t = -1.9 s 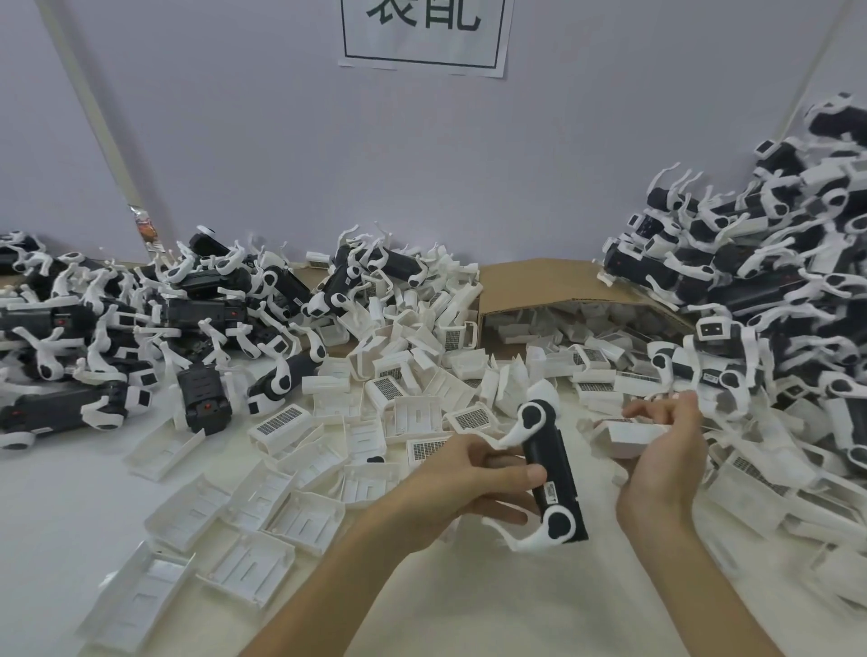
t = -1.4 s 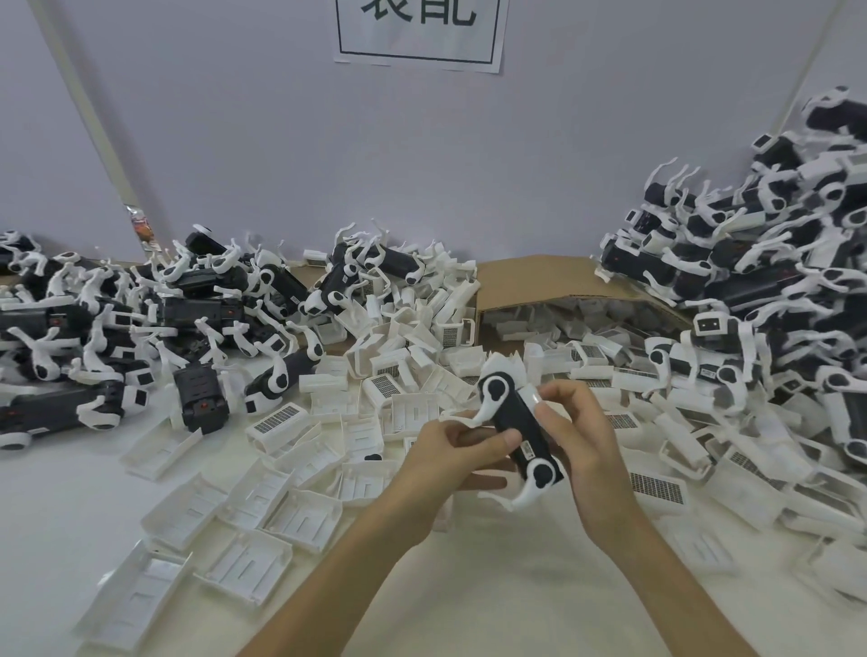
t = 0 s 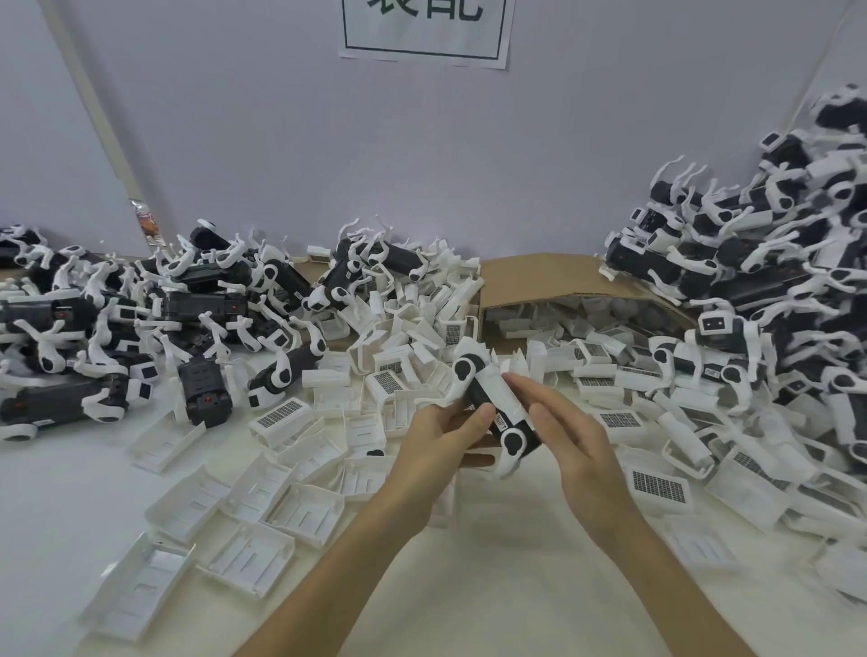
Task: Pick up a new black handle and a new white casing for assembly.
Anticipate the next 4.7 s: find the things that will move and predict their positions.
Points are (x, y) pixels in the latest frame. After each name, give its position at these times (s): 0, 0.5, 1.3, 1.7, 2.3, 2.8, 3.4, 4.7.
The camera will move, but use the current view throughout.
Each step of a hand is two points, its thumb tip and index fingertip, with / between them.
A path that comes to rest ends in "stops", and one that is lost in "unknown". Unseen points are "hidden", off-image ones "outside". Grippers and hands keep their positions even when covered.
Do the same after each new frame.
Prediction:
black handle with white legs: (493, 404) (511, 410) (522, 416) (523, 420) (521, 417) (520, 420) (510, 416) (474, 406)
white casing with grid panel: (504, 394) (515, 400) (523, 425) (523, 428) (519, 441) (522, 430) (509, 417) (468, 394)
left hand: (489, 408)/(504, 401) (492, 408)/(516, 415) (534, 449)/(528, 394) (528, 454)/(530, 408) (543, 461)/(524, 411) (541, 451)/(537, 395) (512, 400)/(531, 401) (454, 371)/(498, 385)
right hand: (525, 407)/(504, 378) (527, 405)/(497, 403) (533, 398)/(494, 405) (526, 406)/(504, 416) (513, 416)/(496, 415) (538, 394)/(498, 404) (532, 402)/(493, 400) (524, 427)/(488, 403)

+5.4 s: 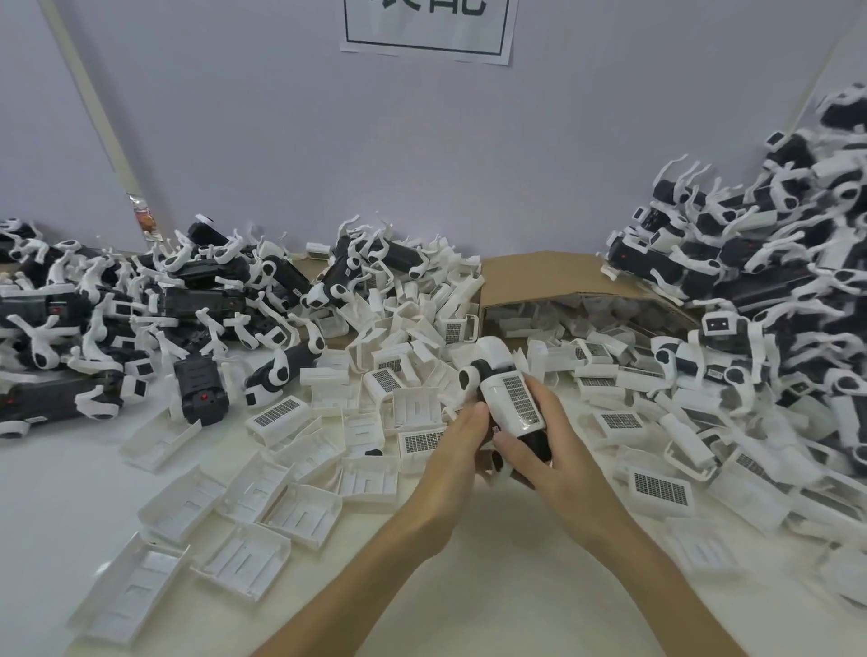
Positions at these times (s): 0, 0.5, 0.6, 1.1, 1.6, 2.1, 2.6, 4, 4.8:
black handle with white legs: (509, 404) (520, 407) (527, 406) (544, 406) (560, 403) (517, 410) (537, 408) hidden hidden
white casing with grid panel: (515, 402) (529, 411) (535, 411) (560, 423) (576, 423) (523, 400) (547, 393) hidden hidden
left hand: (483, 405)/(517, 398) (506, 405)/(538, 418) (517, 401)/(546, 412) (563, 457)/(553, 401) (581, 478)/(574, 404) (519, 418)/(530, 389) (443, 396)/(472, 412) (469, 419)/(486, 440) (304, 376)/(252, 340)
right hand: (491, 430)/(505, 373) (490, 435)/(530, 358) (502, 425)/(533, 358) (526, 411)/(528, 390) (542, 398)/(544, 397) (523, 415)/(520, 378) (543, 406)/(537, 394) (494, 444)/(490, 391) (508, 449)/(528, 414)

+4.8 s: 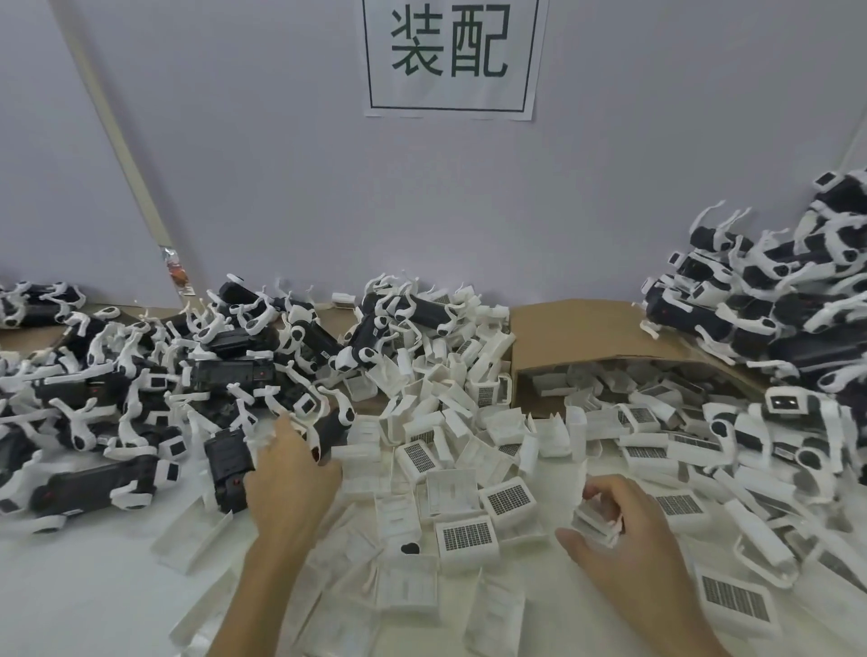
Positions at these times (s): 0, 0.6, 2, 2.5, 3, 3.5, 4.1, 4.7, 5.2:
black handle with white legs: (322, 433) (327, 408) (492, 468) (518, 491) (529, 496) (527, 503) (541, 504) (557, 522) (552, 523)
white casing with grid panel: (596, 517) (597, 504) (613, 488) (565, 505) (567, 509) (549, 508) (553, 511) (566, 534) (558, 526)
left hand: (335, 456)/(283, 419) (308, 433)/(292, 408) (466, 466)/(480, 451) (552, 523)/(508, 468) (559, 528)/(520, 478) (545, 525)/(524, 491) (555, 536)/(532, 498) (563, 565)/(549, 504) (556, 540)/(538, 498)
right hand: (555, 544)/(578, 509) (580, 519)/(598, 524) (619, 503)/(608, 449) (581, 523)/(571, 460) (584, 526)/(571, 470) (584, 524)/(573, 475) (561, 515)/(570, 459) (578, 550)/(569, 490) (575, 530)/(568, 491)

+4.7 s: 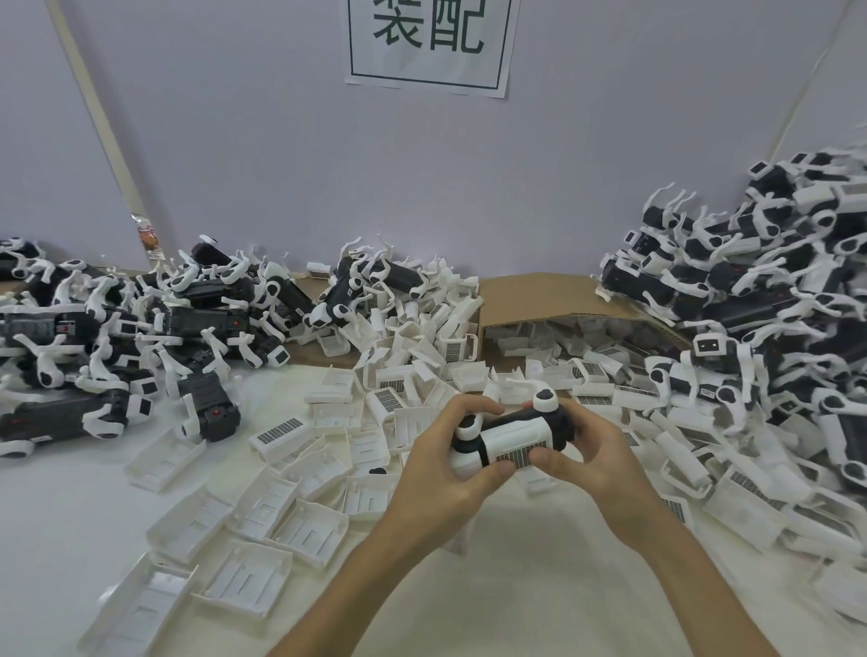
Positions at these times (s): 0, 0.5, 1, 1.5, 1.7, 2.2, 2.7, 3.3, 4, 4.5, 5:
black handle with white legs: (509, 433) (505, 435) (487, 430) (499, 439) (503, 445) (500, 453) (512, 431) (499, 420) (541, 389) outside hidden
white casing with grid panel: (516, 442) (510, 436) (482, 422) (498, 428) (503, 437) (504, 443) (526, 417) (510, 404) hidden hidden hidden
white casing with grid panel: (536, 480) (536, 480) (536, 480) (536, 480) (536, 480) (536, 480) (536, 480) (536, 480) (536, 480) (536, 480) (539, 461)
left hand: (513, 464)/(502, 414) (508, 446)/(493, 413) (475, 415)/(495, 424) (486, 424)/(506, 444) (506, 418)/(524, 447) (510, 426)/(514, 450) (471, 394)/(518, 426) (434, 385)/(460, 422) (415, 394)/(451, 398) (442, 400)/(473, 420) (442, 403)/(469, 419)
right hand: (526, 454)/(522, 411) (524, 435)/(521, 411) (533, 428)/(516, 417) (543, 412)/(537, 420) (535, 424)/(531, 416) (532, 431)/(528, 381) (558, 418)/(532, 419) (540, 422)/(495, 410) (564, 375)/(530, 392) (708, 175)/(713, 162) (528, 457)/(525, 429)

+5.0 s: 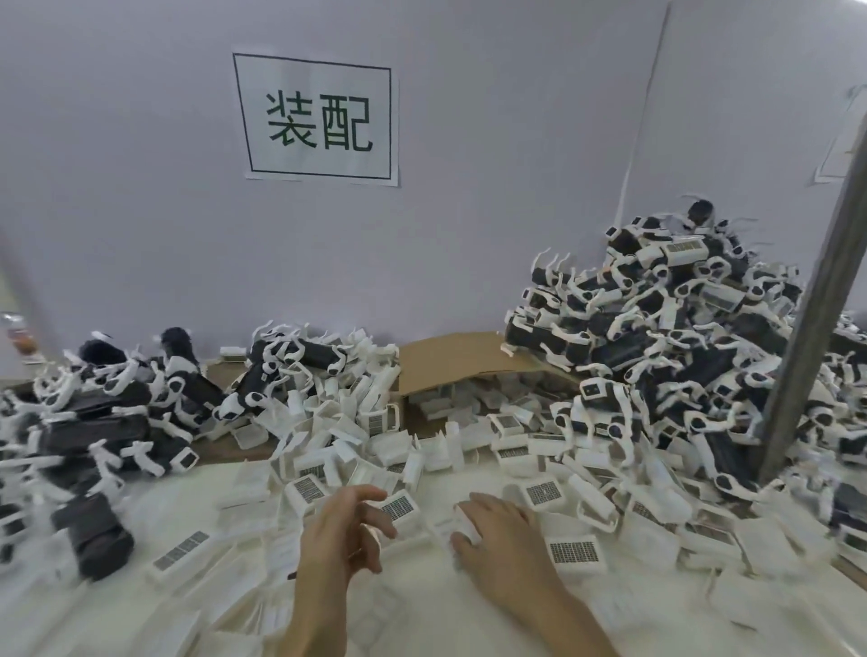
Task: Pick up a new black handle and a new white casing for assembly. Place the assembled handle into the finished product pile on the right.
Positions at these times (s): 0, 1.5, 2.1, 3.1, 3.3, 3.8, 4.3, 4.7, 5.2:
black handle with white legs: (95, 535) (299, 457) (379, 479) (419, 511) (414, 510) (413, 530) (407, 538) (406, 540) (401, 549)
white casing with grid panel: (461, 528) (467, 505) (446, 509) (444, 509) (432, 505) (417, 532) (409, 534) (406, 538) (403, 552)
left hand: (355, 488)/(384, 501) (284, 449)/(302, 434) (365, 511)/(377, 471) (438, 551)/(432, 519) (395, 513)/(417, 507) (433, 555)/(424, 509) (437, 573)/(420, 512) (432, 575)/(425, 522) (433, 548)/(423, 519)
right hand: (452, 525)/(448, 495) (454, 501)/(459, 503) (456, 512)/(429, 479) (443, 495)/(444, 514) (445, 503)/(432, 509) (431, 525)/(441, 524) (409, 517)/(408, 513) (405, 526)/(386, 524) (421, 513)/(393, 541)

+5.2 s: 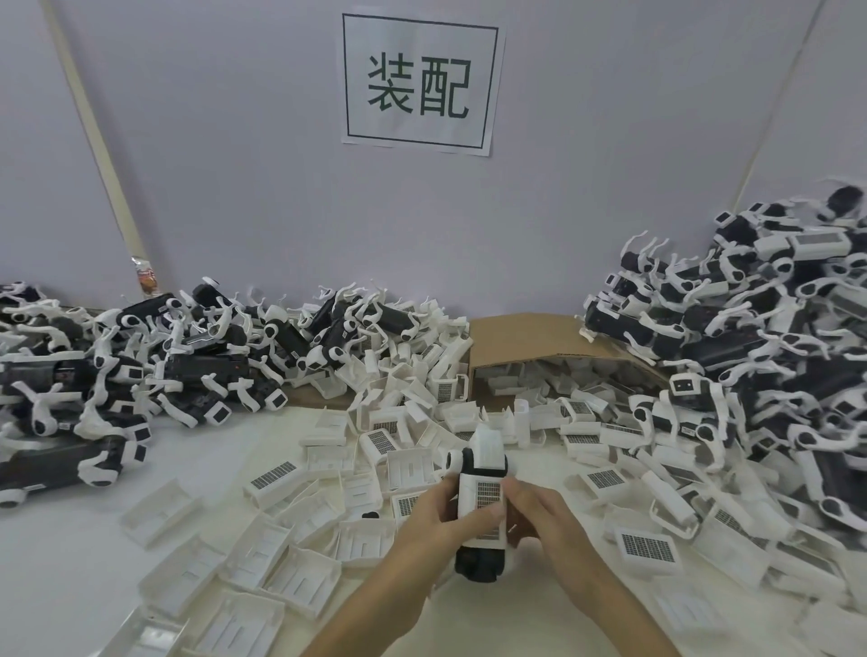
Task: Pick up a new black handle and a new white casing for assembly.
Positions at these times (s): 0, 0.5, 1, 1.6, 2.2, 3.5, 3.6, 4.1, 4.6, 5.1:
black handle with white legs: (482, 507) (461, 500) (465, 497) (479, 503) (489, 500) outside outside hidden hidden hidden
white casing with grid panel: (482, 509) (459, 502) (462, 500) (474, 511) (487, 515) hidden hidden hidden hidden hidden
white casing with grid panel: (463, 477) (463, 477) (463, 477) (463, 477) (463, 477) (463, 477) (463, 477) (463, 477) (479, 484) (489, 489)
left hand: (507, 513)/(495, 485) (476, 465)/(491, 492) (475, 467)/(488, 489) (492, 480)/(495, 489) (510, 537)/(497, 489) (408, 457)/(434, 462) (415, 461)/(438, 466) (440, 476)/(441, 447) (465, 525)/(478, 497) (468, 540)/(503, 521)
right hand: (498, 479)/(467, 499) (454, 538)/(443, 496) (461, 514)/(455, 510) (497, 479)/(469, 503) (516, 483)/(514, 451) (664, 293)/(658, 279) (592, 389)/(588, 367) (527, 502)/(514, 482) (484, 520)/(481, 455) (479, 519)/(483, 471)

